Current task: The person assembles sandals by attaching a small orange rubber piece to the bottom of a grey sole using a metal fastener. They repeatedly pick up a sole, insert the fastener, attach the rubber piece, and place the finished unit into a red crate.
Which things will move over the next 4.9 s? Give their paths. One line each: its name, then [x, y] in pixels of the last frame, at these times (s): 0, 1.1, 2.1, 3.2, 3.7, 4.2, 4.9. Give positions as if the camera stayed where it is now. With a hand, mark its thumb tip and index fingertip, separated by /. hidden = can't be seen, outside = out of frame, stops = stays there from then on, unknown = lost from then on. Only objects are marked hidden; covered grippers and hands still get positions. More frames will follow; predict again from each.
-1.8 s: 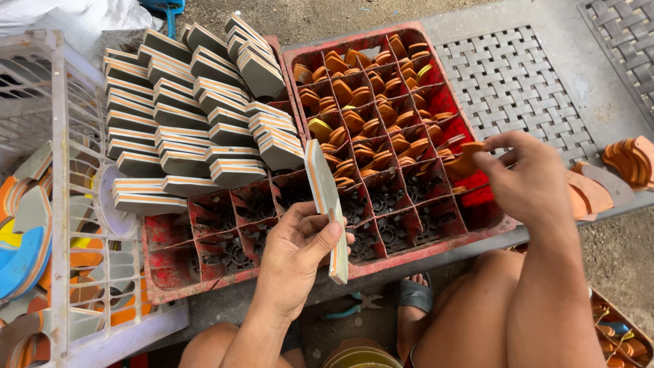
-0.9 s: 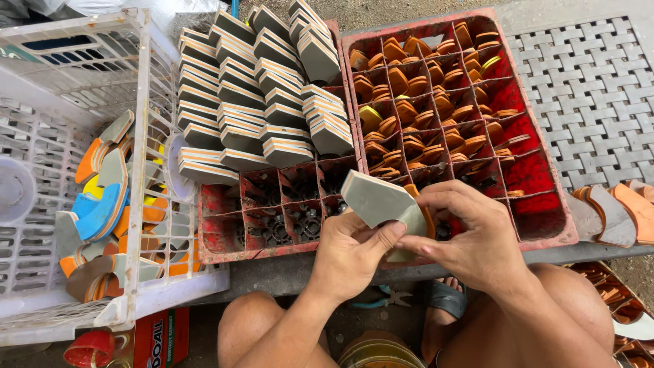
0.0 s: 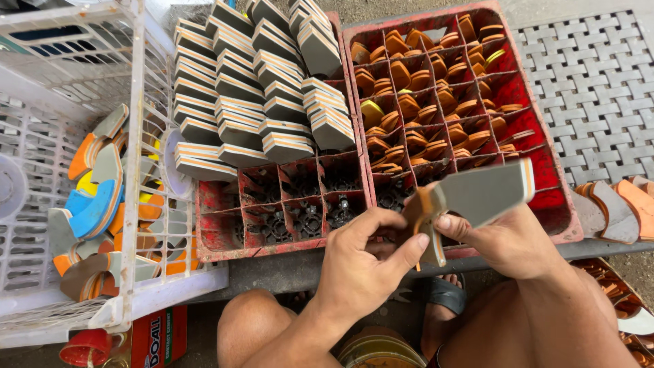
grey layered sole with orange stripe: [472, 202] [459, 203] [447, 190] [441, 184] [474, 191] [505, 208] [431, 178]
curved orange-brown rubber piece: [419, 217] [408, 218] [408, 211] [408, 215] [421, 220] [439, 242] [404, 214]
left hand: [421, 241]/[407, 228] [422, 235]/[408, 215] [415, 236]/[408, 209] [417, 236]/[409, 207] [412, 231]/[415, 206] [428, 253]/[422, 225] [413, 230]/[399, 208]
right hand: [440, 220]/[429, 196] [420, 215]/[418, 197] [414, 211]/[410, 198] [415, 204]/[413, 192] [432, 211]/[428, 180] [473, 238]/[437, 197] [431, 211]/[415, 188]

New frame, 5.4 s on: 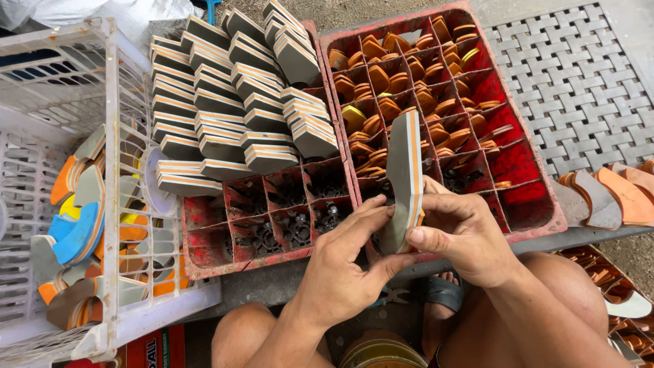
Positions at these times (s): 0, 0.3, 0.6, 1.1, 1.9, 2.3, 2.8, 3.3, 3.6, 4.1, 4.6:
grey layered sole with orange stripe: [405, 184] [403, 186] [392, 181] [404, 193] [440, 205] [441, 206] [451, 185] [421, 220] [345, 185] [342, 184] [349, 186]
curved orange-brown rubber piece: hidden hidden hidden hidden [392, 223] [394, 225] [401, 226] [394, 230] [353, 220] [349, 221] [357, 223]
left hand: [412, 260]/[393, 212] [415, 264]/[399, 209] [408, 251]/[392, 208] [390, 236]/[388, 222] [407, 239]/[390, 219] [406, 243]/[402, 218] [409, 253]/[409, 226] [406, 244]/[400, 216] [354, 209]/[365, 198] [349, 207]/[362, 201] [359, 209]/[370, 199]
right hand: [413, 238]/[396, 221] [414, 236]/[398, 218] [403, 226]/[395, 203] [411, 209]/[404, 189] [400, 219]/[394, 188] [400, 222]/[396, 196] [412, 209]/[401, 188] [400, 238]/[392, 192] [502, 156]/[507, 140] [503, 166]/[511, 153] [491, 168]/[492, 154]

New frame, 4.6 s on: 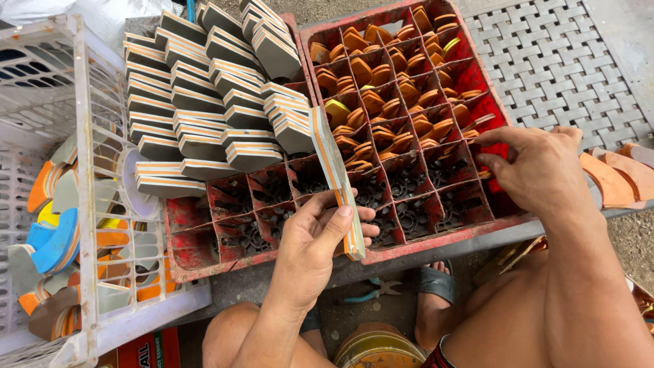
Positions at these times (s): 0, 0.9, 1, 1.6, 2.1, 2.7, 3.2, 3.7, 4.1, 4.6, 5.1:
grey layered sole with orange stripe: [335, 182] [349, 197] [354, 197] [368, 200] [363, 203] [358, 196] [356, 197] [363, 207] [377, 207] [376, 207] [372, 190]
curved orange-brown rubber piece: [344, 220] [358, 239] [361, 241] [371, 244] [370, 243] [363, 242] [362, 242] [368, 250] [371, 237] [370, 243] [366, 231]
curved orange-brown rubber piece: [484, 174] [426, 215] [409, 225] [385, 233] [387, 235] [381, 233] [381, 233] [384, 239] [387, 237] [386, 242] [384, 235]
left hand: [346, 205]/[357, 194] [357, 220]/[372, 202] [361, 225]/[376, 208] [373, 230]/[385, 210] [381, 237]/[390, 218] [376, 235]/[386, 208] [376, 235]/[386, 210] [383, 245]/[389, 223] [386, 244]/[357, 191] [385, 247]/[361, 196] [376, 230]/[339, 188]
right hand: [481, 157]/[482, 143] [420, 206]/[421, 169] [404, 215]/[403, 174] [385, 220]/[380, 195] [383, 222]/[381, 195] [387, 288]/[377, 182] [386, 288]/[374, 182] [389, 248]/[382, 183] [382, 221]/[376, 204] [383, 223]/[360, 202] [371, 208]/[358, 198]

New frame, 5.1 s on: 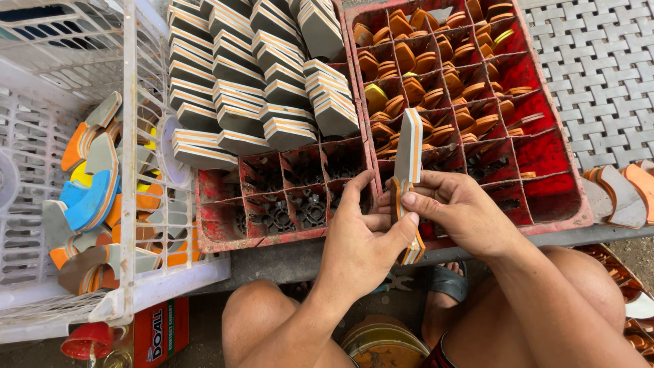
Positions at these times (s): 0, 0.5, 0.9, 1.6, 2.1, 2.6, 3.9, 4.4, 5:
grey layered sole with orange stripe: [409, 179] [406, 189] [401, 186] [423, 191] [411, 217] [402, 196] [454, 197] [445, 230] [434, 211]
curved orange-brown rubber piece: [398, 220] [400, 228] [399, 224] [409, 241] [391, 265] hidden [432, 235] [418, 262] [405, 241]
curved orange-brown rubber piece: [416, 225] [416, 230] [414, 227] [428, 239] [412, 260] [412, 259] [448, 240] [432, 267] [424, 252]
left hand: [412, 219]/[373, 173] [414, 227]/[385, 175] [414, 225]/[386, 175] [401, 214]/[407, 189] [409, 216]/[434, 236] [389, 199]/[449, 247] [361, 189]/[417, 211] [407, 211]/[435, 256] [370, 213]/[415, 227]
right hand: [406, 197]/[390, 186] [412, 204]/[392, 191] [409, 203]/[388, 187] [442, 211]/[413, 193] [435, 235]/[411, 216] [436, 229]/[441, 214] [460, 192]/[438, 180] [526, 174]/[437, 221] [501, 192]/[408, 188]

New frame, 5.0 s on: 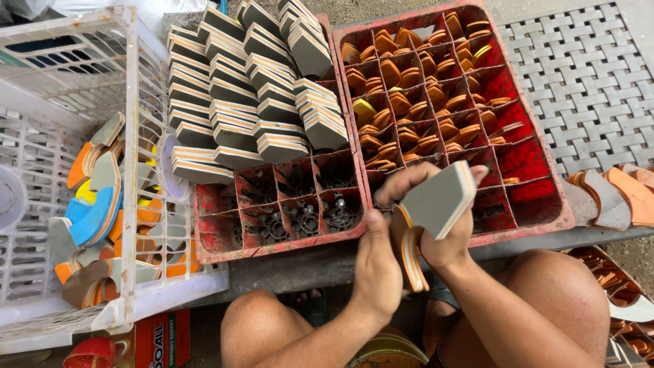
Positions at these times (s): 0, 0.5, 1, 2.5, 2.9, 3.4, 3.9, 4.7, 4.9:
grey layered sole with orange stripe: [429, 217] [442, 187] [431, 185] [212, 221] [64, 236] [76, 237] stops
curved orange-brown rubber piece: [402, 245] [409, 225] [403, 220] [197, 270] [46, 259] hidden hidden hidden hidden
curved orange-brown rubber piece: [420, 256] [429, 229] [416, 227] [222, 277] hidden hidden hidden hidden hidden
grey layered sole with orange stripe: [203, 174] [203, 174] [203, 174] [203, 174] [203, 174] [203, 174] [215, 177] [194, 173] [220, 177]
curved orange-brown rubber piece: hidden hidden hidden hidden hidden hidden [509, 166] [564, 135] [558, 153]
left hand: [369, 220]/[412, 233] [436, 247]/[402, 218] [423, 234]/[404, 211] [241, 214]/[290, 223] [80, 260]/[98, 259] [227, 189]/[199, 194] [225, 170]/[211, 191] [193, 158]/[174, 159] [246, 162]/[204, 168]
right hand: [486, 196]/[404, 196] [459, 197]/[406, 201] [421, 217]/[398, 198] [522, 127]/[526, 125] [512, 179]/[519, 168] [513, 178]/[517, 174] [520, 159]/[524, 157] [621, 107]/[594, 110] [590, 109]/[571, 112]

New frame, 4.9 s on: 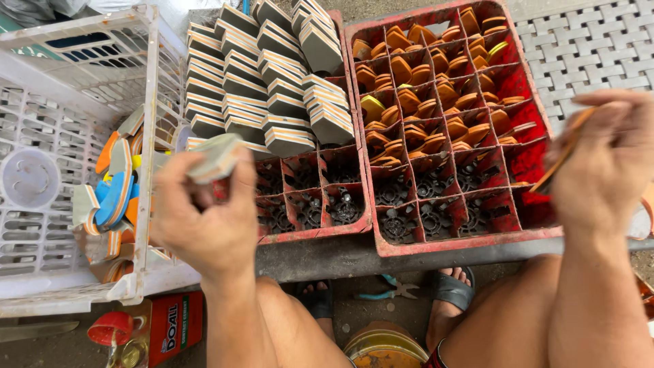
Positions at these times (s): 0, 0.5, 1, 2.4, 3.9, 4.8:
grey layered sole with orange stripe: [215, 164] [422, 202] [387, 165] [410, 185] [396, 172] [419, 195]
curved orange-brown rubber piece: [562, 151] [512, 172] [470, 190] [415, 217] [408, 210] [423, 226]
left hand: [244, 152]/[204, 156] [423, 226]/[391, 197] [387, 198]/[395, 179] [409, 214]/[416, 191] [406, 214]/[417, 194] [420, 230]/[424, 210]
right hand: [597, 106]/[578, 109] [392, 219]/[400, 177] [435, 209]/[445, 163] [418, 201]/[415, 186] [402, 267]/[408, 161] [422, 212]/[422, 184]

